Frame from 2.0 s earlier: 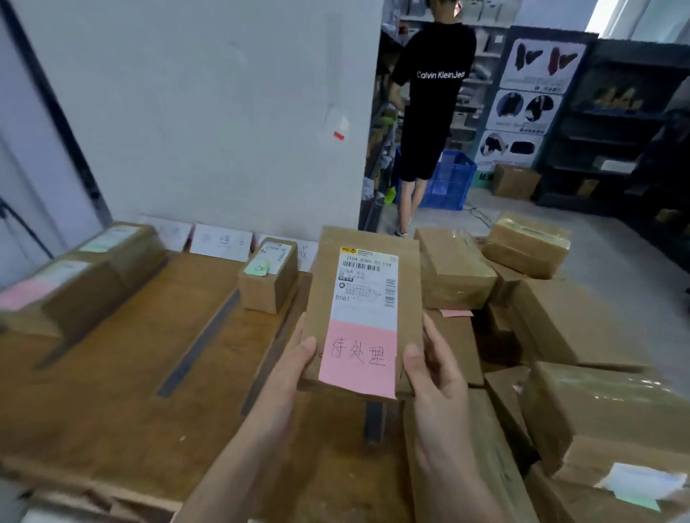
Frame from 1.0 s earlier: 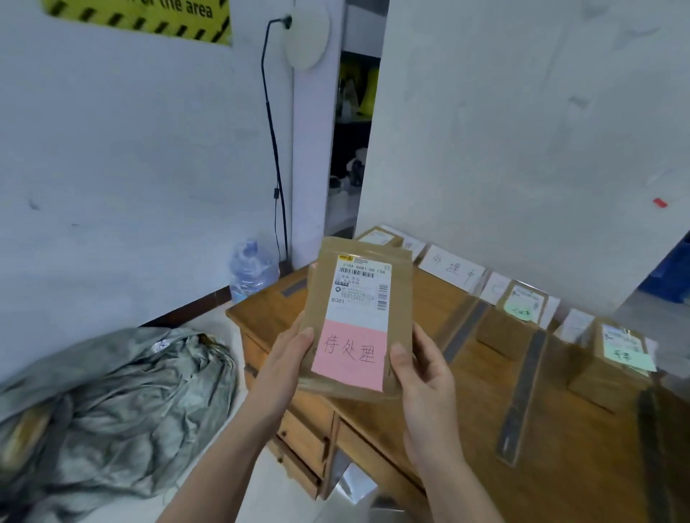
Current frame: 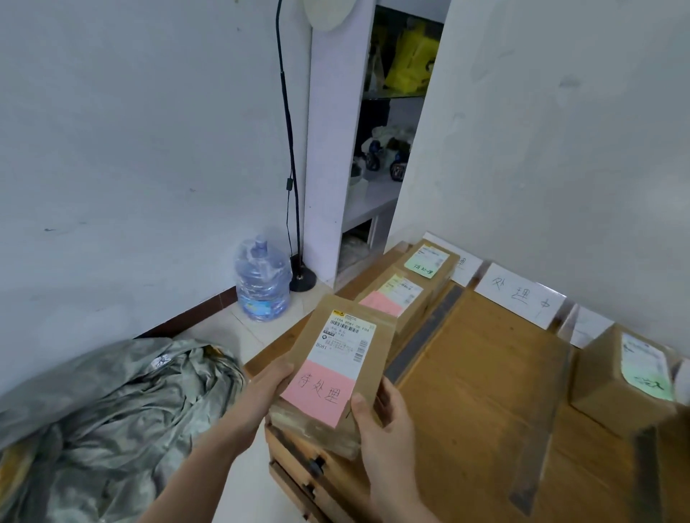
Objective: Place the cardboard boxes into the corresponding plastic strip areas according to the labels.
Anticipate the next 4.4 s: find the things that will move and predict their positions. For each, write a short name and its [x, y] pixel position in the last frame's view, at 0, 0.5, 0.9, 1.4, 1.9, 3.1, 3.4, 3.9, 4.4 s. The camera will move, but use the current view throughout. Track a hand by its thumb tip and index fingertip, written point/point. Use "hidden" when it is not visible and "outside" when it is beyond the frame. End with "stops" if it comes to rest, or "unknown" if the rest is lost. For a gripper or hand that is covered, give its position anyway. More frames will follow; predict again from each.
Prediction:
left hand: [295, 363]/[308, 369] [301, 360]/[307, 361] [306, 351]/[311, 354] [313, 336]/[318, 326] [407, 352]/[423, 312] unknown
right hand: [354, 394]/[377, 370] [342, 391]/[365, 378] [341, 387]/[366, 372] [338, 382]/[373, 367] [428, 403]/[471, 370] unknown

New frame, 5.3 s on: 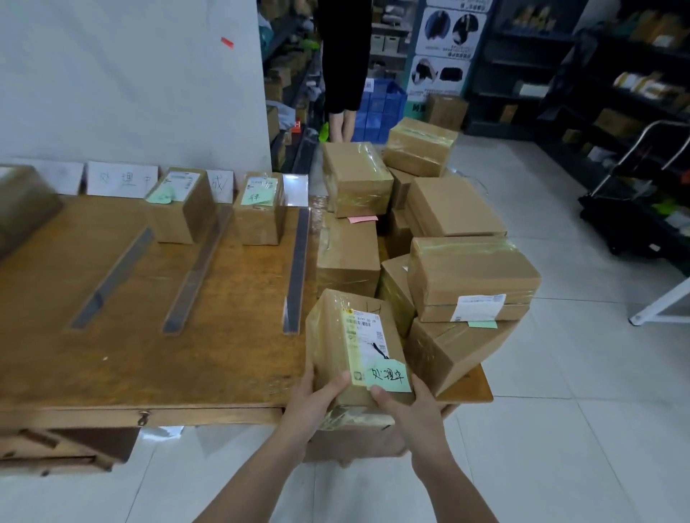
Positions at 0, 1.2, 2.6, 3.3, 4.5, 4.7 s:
taped cardboard box with green note and pen-marked label: [358, 350] [185, 286] [36, 202] [94, 218] [107, 212] [107, 212]
left hand: [352, 366]/[321, 354] [43, 345]/[75, 308] outside [3, 192]/[14, 186] [45, 173]/[47, 149] [66, 170]/[68, 138]
right hand: [369, 387]/[392, 369] [189, 329]/[202, 305] outside/[14, 173] [51, 198]/[71, 192] [64, 189]/[89, 165] [92, 192]/[116, 162]

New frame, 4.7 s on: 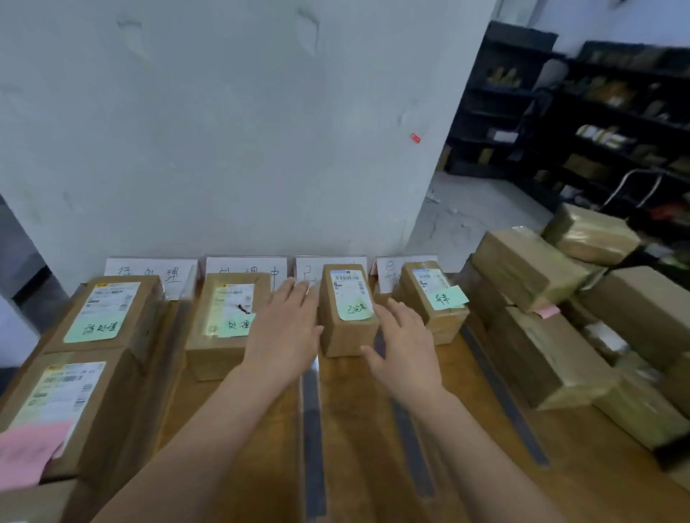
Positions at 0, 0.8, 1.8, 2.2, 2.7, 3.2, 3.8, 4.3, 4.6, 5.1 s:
left hand: [326, 315]/[316, 272] outside/[685, 383] outside outside outside outside outside outside outside outside
right hand: [359, 339]/[375, 296] outside outside outside outside outside outside outside outside outside

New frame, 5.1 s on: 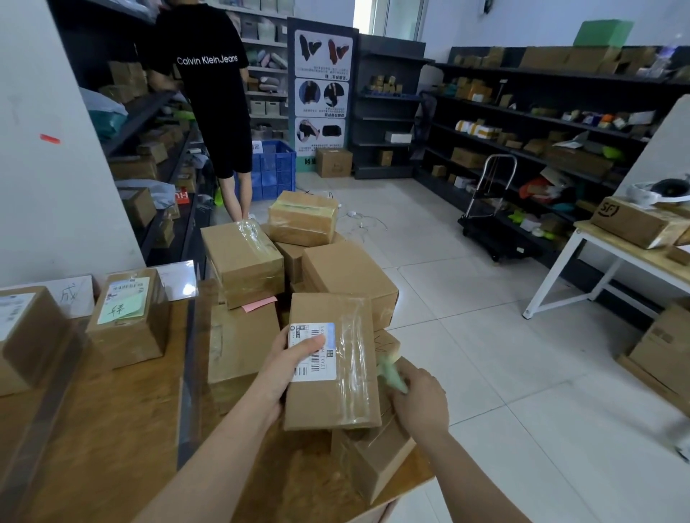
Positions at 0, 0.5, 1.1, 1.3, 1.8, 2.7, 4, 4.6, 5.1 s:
taped cardboard box with label folded over its edge: [332, 361] [338, 368] [334, 369] [328, 362] [321, 350] [301, 336] [183, 411] outside outside
green sticky note: [392, 375] [342, 328] [329, 349] [328, 347] [329, 340] [320, 386] [143, 404] outside outside
left hand: [326, 341]/[316, 329] [322, 323]/[319, 326] [323, 356]/[300, 333] [326, 349]/[296, 325] [317, 351]/[290, 327] [311, 380]/[249, 306] [146, 421]/[151, 388] outside outside
right hand: [401, 392]/[394, 382] [340, 329]/[337, 334] [323, 349]/[339, 327] [332, 338]/[364, 305] [337, 334]/[363, 303] [330, 353]/[342, 303] [176, 372]/[230, 315] outside outside

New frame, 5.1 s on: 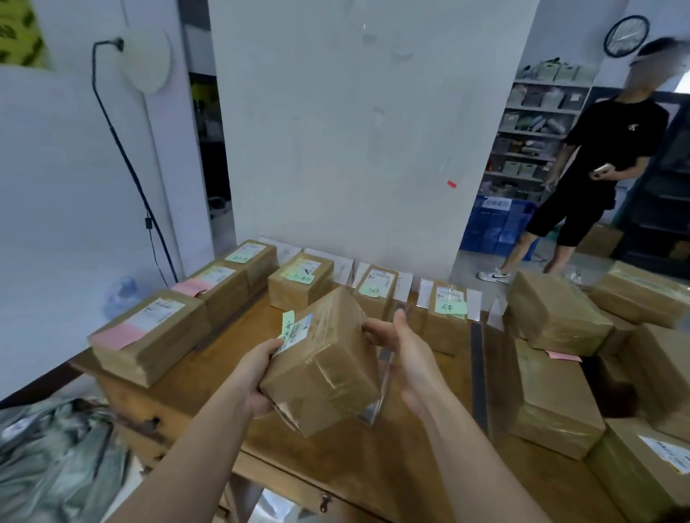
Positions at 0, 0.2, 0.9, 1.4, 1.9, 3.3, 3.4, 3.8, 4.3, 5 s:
taped cardboard box with label folded over its edge: [321, 361] [297, 345] [278, 262] [226, 241] [199, 243] [239, 275] stops
green sticky note: [288, 325] [254, 324] [239, 284] [202, 267] [202, 240] [245, 269] [247, 270] [247, 272] [246, 272] [242, 268]
left hand: [288, 341]/[301, 352] [267, 339]/[277, 346] [252, 301]/[254, 283] [225, 290]/[226, 274] [236, 274]/[227, 270] [256, 298]/[257, 292] [259, 298]/[259, 293] [261, 302]/[262, 297] [260, 300]/[258, 292] [261, 302]/[261, 286]
right hand: [397, 313]/[360, 323] [370, 306]/[349, 307] [291, 309]/[305, 259] [259, 288]/[266, 247] [236, 269]/[274, 273] [274, 306]/[293, 302] [275, 307]/[294, 303] [272, 311]/[294, 299] [276, 309]/[295, 296] [280, 310]/[289, 297]

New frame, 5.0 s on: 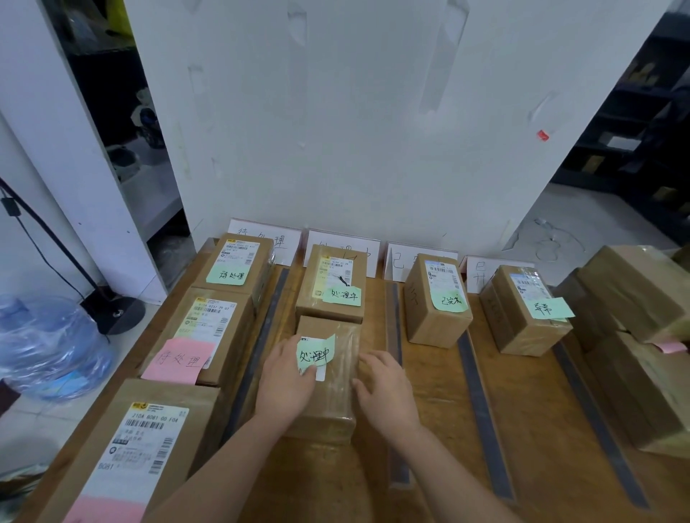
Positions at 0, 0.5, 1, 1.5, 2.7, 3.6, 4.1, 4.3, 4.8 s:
left hand: [314, 362]/[299, 331] [318, 364]/[305, 329] [342, 353]/[336, 313] [435, 359]/[440, 310] outside outside outside outside outside
right hand: [353, 374]/[356, 345] [370, 384]/[374, 352] [377, 379]/[397, 347] [458, 387]/[480, 357] outside outside outside outside outside

